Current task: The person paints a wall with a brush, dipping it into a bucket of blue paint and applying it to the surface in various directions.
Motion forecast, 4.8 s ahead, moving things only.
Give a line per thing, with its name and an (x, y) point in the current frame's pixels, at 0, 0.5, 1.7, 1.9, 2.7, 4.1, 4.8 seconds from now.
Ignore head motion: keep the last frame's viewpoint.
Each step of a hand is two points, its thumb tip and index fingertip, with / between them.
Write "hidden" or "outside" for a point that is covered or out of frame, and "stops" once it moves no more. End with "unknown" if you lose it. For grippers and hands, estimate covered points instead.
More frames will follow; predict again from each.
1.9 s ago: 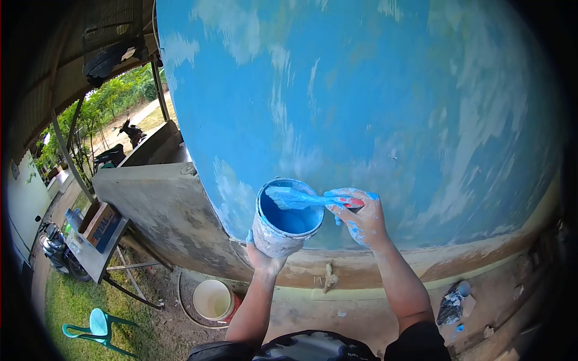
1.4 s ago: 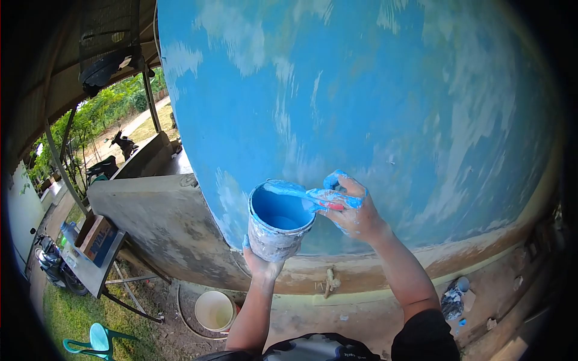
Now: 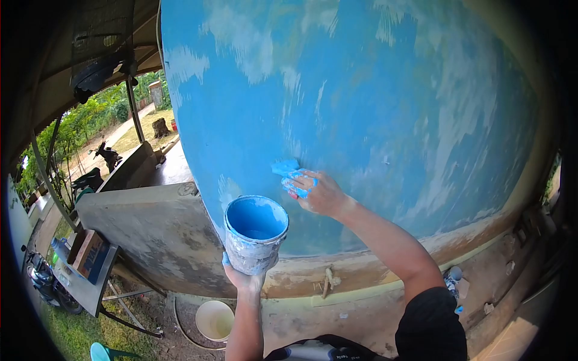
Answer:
small bucket of blue paint: (255, 235) (250, 240) (246, 239) (249, 239) (264, 232) (241, 227) (237, 230)
blue-coated paintbrush: (289, 175) (292, 193) (302, 183) (320, 167) (314, 167) (280, 127) (266, 151)
left hand: (224, 253)/(240, 233) (222, 259)/(239, 240) (215, 258)/(233, 238) (221, 256)/(239, 238) (237, 251)/(254, 232) (213, 246)/(232, 224) (212, 247)/(231, 228)
right hand: (296, 194)/(287, 182) (293, 208)/(286, 199) (306, 203)/(303, 193) (321, 189)/(321, 179) (322, 184)/(318, 176) (281, 154)/(275, 142) (271, 169)/(264, 155)

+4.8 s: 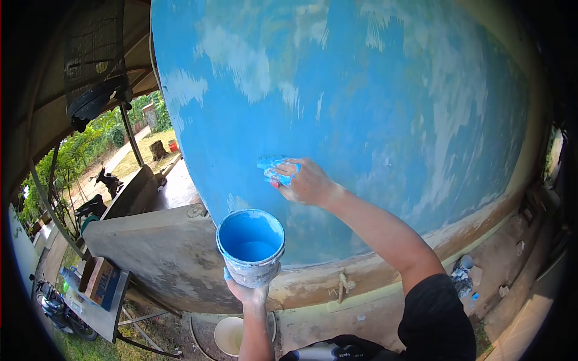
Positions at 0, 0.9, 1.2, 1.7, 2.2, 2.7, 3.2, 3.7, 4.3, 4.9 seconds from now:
small bucket of blue paint: (250, 247) (274, 226) (281, 230) (285, 233) (291, 233) (300, 241) (302, 245) (294, 245) (272, 259) (271, 259)
blue-coated paintbrush: (271, 168) (301, 192) (296, 217) (304, 220) (322, 222) (339, 220) (336, 224) (321, 217) (317, 224) (331, 224)
left hand: (227, 266)/(244, 246) (241, 236)/(255, 218) (240, 236)/(255, 218) (242, 240)/(258, 221) (254, 248)/(269, 230) (266, 257)/(280, 239) (272, 265)/(280, 247) (263, 262)/(273, 245) (243, 276)/(252, 260) (240, 278)/(249, 260)
right hand: (278, 185)/(270, 173) (313, 178)/(311, 172) (300, 222)/(299, 214) (309, 229)/(307, 220) (327, 239)/(330, 227) (351, 225)/(353, 216) (355, 233)/(352, 227) (339, 229)/(340, 222) (321, 237)/(325, 236) (331, 237)/(335, 235)

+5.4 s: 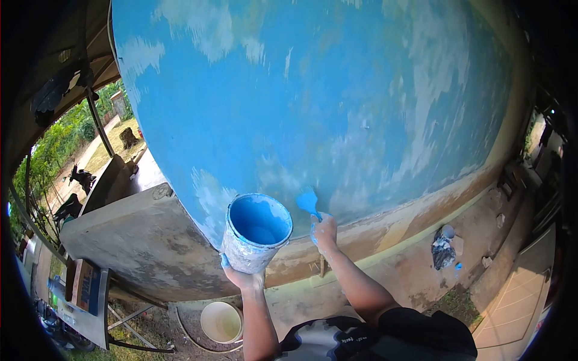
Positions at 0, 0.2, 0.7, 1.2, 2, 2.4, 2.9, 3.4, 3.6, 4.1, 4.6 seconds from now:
small bucket of blue paint: (256, 233) (257, 232) (259, 228) (235, 232) (236, 238) (236, 241) (240, 247) (253, 241) (264, 232) (288, 219) (294, 218)
blue-coated paintbrush: (310, 204) (309, 153) (305, 163) (291, 203) (272, 164) (279, 194) (289, 200) (310, 201) (306, 179) (307, 212) (303, 211)
left hand: (221, 255)/(231, 235) (223, 254)/(234, 235) (227, 250)/(237, 230) (205, 260)/(216, 236) unknown
right hand: (312, 214)/(313, 216) (313, 176)/(315, 172) (315, 182)/(316, 179) (295, 215)/(296, 215) (281, 192)/(283, 188) (287, 212)/(290, 206) (295, 216)/(296, 218) (317, 212)/(318, 214) (329, 189)/(331, 183) (322, 219)/(327, 207) (314, 220)/(315, 219)

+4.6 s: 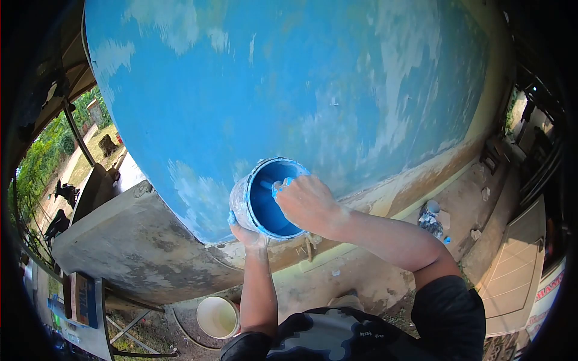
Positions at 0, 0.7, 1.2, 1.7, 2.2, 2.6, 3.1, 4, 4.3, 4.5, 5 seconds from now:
small bucket of blue paint: (270, 199) (265, 197) (265, 194) (265, 198) (264, 201) (261, 203) (246, 206) (255, 210) (251, 212) (257, 208) (269, 203)
blue-coated paintbrush: (275, 188) (296, 184) (301, 175) (309, 147) (305, 146) (310, 141) (303, 137) (298, 152) (312, 167) (296, 147) (292, 189)
right hand: (288, 195)/(288, 195) (315, 195)/(314, 184) (322, 185)/(321, 179) (317, 162)/(319, 164) (313, 161)/(315, 161) (313, 159)/(316, 154) (312, 152)/(310, 153) (304, 165)/(303, 172) (314, 179)/(313, 187) (313, 164)/(313, 162) (312, 189)/(318, 180)

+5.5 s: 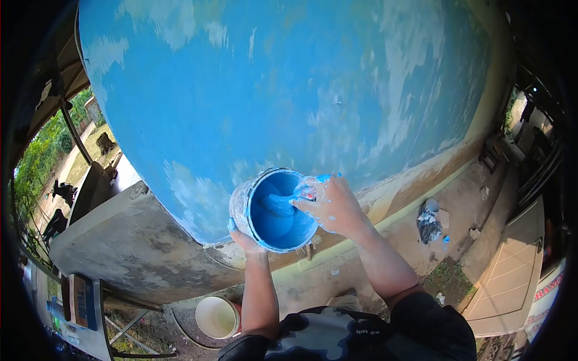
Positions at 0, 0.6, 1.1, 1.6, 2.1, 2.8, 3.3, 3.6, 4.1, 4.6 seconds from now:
small bucket of blue paint: (275, 209) (277, 204) (278, 208) (274, 202) (288, 189) (273, 210) (269, 210) (264, 211) (267, 210) (269, 208)
blue-coated paintbrush: (289, 200) (301, 190) (307, 190) (304, 180) (302, 112) (302, 107) (301, 107) (300, 106) (306, 103) (320, 133)
left hand: (229, 217)/(244, 195) (233, 221)/(247, 199) (241, 228)/(256, 207) (241, 225)/(255, 203) (256, 210)/(269, 188) (248, 238)/(254, 214) (248, 238)/(253, 214) (242, 240)/(248, 216) unknown
right hand: (292, 204)/(301, 192) (324, 189)/(323, 182) (323, 205)/(322, 194) (319, 192)/(313, 187) (316, 121)/(311, 114) (309, 113)/(306, 108) (309, 112)/(307, 105) (310, 136)/(302, 129) (314, 113)/(309, 107) (332, 143)/(330, 137)

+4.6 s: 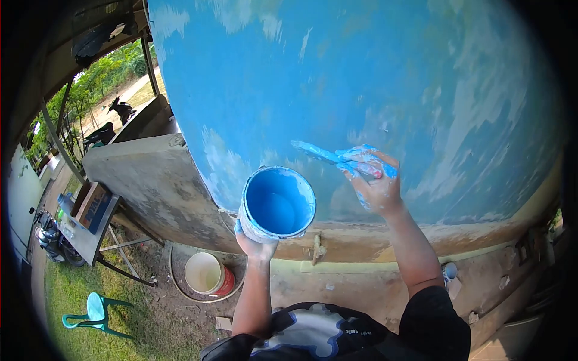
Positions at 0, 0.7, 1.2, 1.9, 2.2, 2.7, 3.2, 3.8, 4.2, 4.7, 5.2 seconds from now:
small bucket of blue paint: (276, 205) (276, 221) (278, 232) (280, 232) (267, 232) (258, 223) (250, 215) (220, 216) (216, 218) (207, 219) (210, 221)
blue-coated paintbrush: (332, 158) (305, 216) (319, 212) (323, 209) (309, 207) (297, 218) (282, 192) (285, 199) (279, 183) (255, 160) (276, 192)
left hand: (236, 219)/(252, 199) (227, 232)/(242, 206) (239, 256)/(251, 231) (247, 260)/(256, 236) (238, 260)/(248, 237) unknown
right hand: (341, 173)/(341, 166) (306, 226)/(304, 215) (328, 221)/(326, 213) (336, 214)/(336, 203) (334, 209)/(330, 205) (322, 217)/(316, 215) (301, 207)/(296, 211) (285, 215)/(285, 214) (280, 200)/(281, 200) (250, 176)/(253, 177) (274, 205)/(273, 210)

